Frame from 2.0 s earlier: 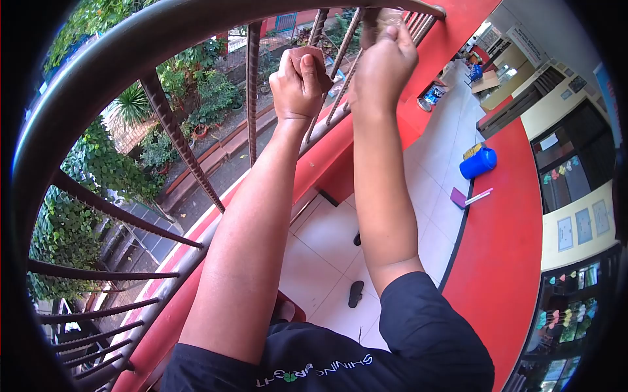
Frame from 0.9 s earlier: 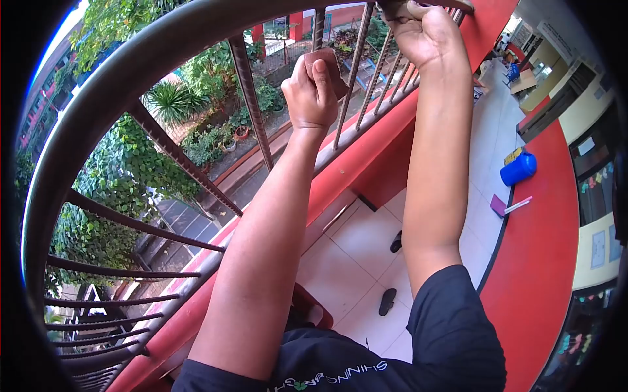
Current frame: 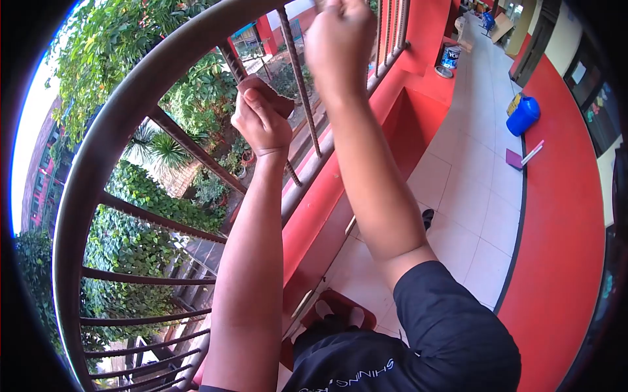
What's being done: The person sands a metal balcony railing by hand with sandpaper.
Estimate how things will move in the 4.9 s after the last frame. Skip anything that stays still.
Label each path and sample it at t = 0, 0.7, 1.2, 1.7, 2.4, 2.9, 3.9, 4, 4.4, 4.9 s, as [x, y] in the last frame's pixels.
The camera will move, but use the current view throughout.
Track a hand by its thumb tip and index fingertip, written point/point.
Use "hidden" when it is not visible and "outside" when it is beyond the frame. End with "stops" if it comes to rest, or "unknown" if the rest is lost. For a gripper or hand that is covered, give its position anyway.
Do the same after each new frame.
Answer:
folded reddish-brown sandpaper: [267, 95] [254, 119] [202, 275] [166, 211] [159, 216] [171, 213] [169, 213] [167, 212] [168, 211] [169, 208]
worn tan sandpaper: hidden [240, 49] [258, 32] [174, 98] hidden hidden [215, 96] [213, 96] [205, 97] [197, 98]
left hand: [248, 87]/[266, 83] [260, 126]/[254, 114] [201, 283]/[199, 256] [162, 216]/[166, 199] [161, 227]/[166, 205] [174, 214]/[167, 208] [170, 215]/[171, 208] [170, 215]/[171, 206] [172, 213]/[171, 207] [176, 209]/[172, 207]
right hand: [328, 0]/outside [256, 37]/[237, 39] [261, 19]/[250, 9] [172, 103]/[169, 92] [173, 97]/[170, 55] [145, 131]/[100, 86] [205, 67]/[189, 53] [196, 63]/[180, 49] [203, 68]/[182, 59] [197, 76]/[177, 69]

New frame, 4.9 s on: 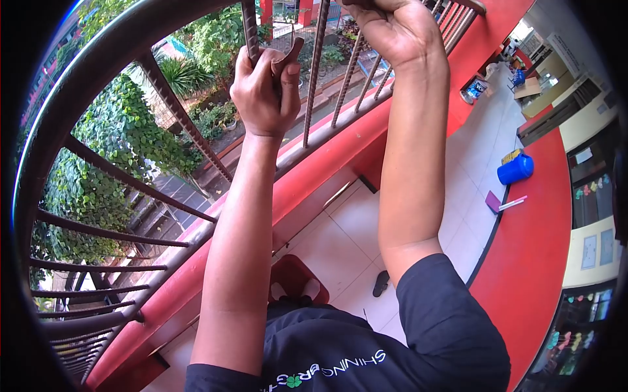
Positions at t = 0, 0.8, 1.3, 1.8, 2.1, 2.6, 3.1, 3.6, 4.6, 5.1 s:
folded reddish-brown sandpaper: [286, 57] [288, 55] [287, 56] [289, 52] [289, 54] [290, 55] [291, 56] [266, 116] [197, 90] [189, 84]
worn tan sandpaper: [357, 4] [371, 2] [567, 157] [393, 6] [393, 5] [432, 10] outside outside outside [399, 151]
left hand: [299, 59]/[285, 60] [298, 55]/[285, 58] [298, 55]/[283, 61] [299, 57]/[283, 62] [300, 56]/[284, 62] [299, 58]/[282, 66] [300, 58]/[282, 67] [270, 117]/[258, 118] [203, 90]/[191, 94] [199, 90]/[188, 98]
right hand: outside outside [562, 147]/[571, 138] outside outside [438, 10]/outside outside outside outside [405, 166]/[409, 139]

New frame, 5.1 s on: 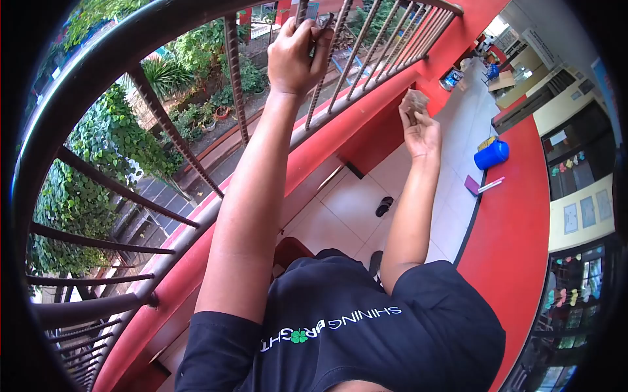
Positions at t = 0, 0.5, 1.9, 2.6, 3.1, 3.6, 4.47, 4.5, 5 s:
worn tan sandpaper: [414, 104] [400, 106] [371, 7] [370, 6] [370, 4] [380, 3] [367, 6] stops
right hand: [419, 113]/[419, 97] [397, 116]/[393, 98] [374, 0]/outside [368, 2]/outside outside outside outside stops

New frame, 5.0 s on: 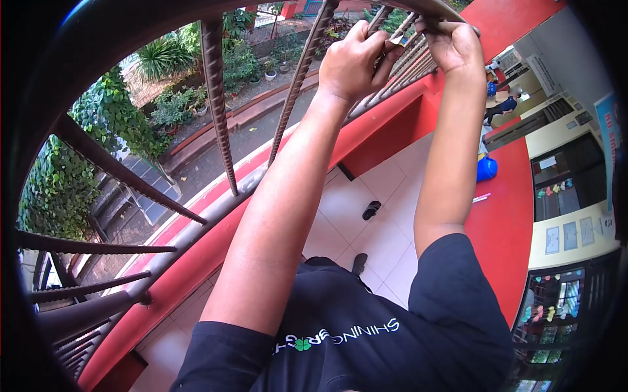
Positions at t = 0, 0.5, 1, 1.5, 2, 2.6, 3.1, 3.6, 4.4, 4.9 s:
folded reddish-brown sandpaper: [392, 46] [392, 44] [391, 44] [391, 36] [389, 41] [387, 35] [388, 33] [386, 35] [382, 34] [385, 45]
worn tan sandpaper: [430, 25] [434, 25] [433, 26] [418, 137] [434, 213] [410, 214] [425, 60] [418, 33] [418, 18] [420, 13]
left hand: [396, 51]/[382, 50] [395, 50]/[381, 49] [394, 49]/[381, 48] [400, 47]/[385, 49] [402, 38]/[384, 35] [399, 34]/[382, 29] [399, 34]/[385, 30] [395, 34]/[384, 39] [392, 32]/[382, 28] [401, 48]/[384, 41]
right hand: [434, 19]/[431, 1] [439, 19]/[429, 8] [438, 19]/[429, 3] [420, 146]/[418, 131] [434, 219]/[429, 209] [413, 209]/[410, 200] [430, 64]/[426, 54] [426, 30]/[422, 20] [431, 17]/[429, 4] [428, 10]/outside

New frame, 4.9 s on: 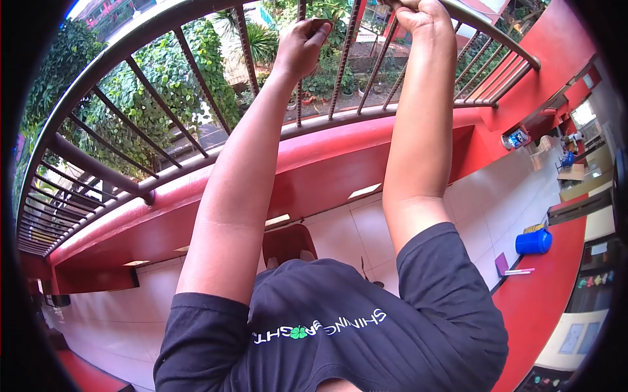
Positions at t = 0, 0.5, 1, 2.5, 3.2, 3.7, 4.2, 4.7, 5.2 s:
worn tan sandpaper: [394, 4] hidden hidden hidden [392, 8] [400, 9] [407, 25] [386, 9] [380, 12]

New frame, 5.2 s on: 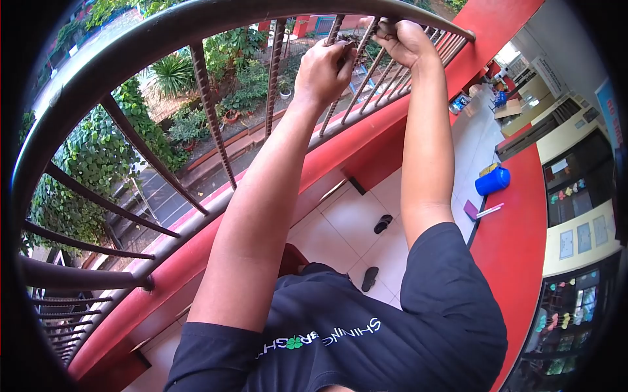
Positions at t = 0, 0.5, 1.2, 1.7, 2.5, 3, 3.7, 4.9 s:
worn tan sandpaper: [387, 29] [393, 28] [395, 28] [398, 261] [410, 118] [347, 122] [377, 139] [441, 41]
right hand: [390, 18]/[378, 10] [393, 26]/[384, 15] [416, 20]/[408, 16] [398, 256]/[395, 255] [396, 112]/[395, 109] [366, 116]/[364, 114] [383, 139]/[382, 136] [426, 44]/[424, 36]

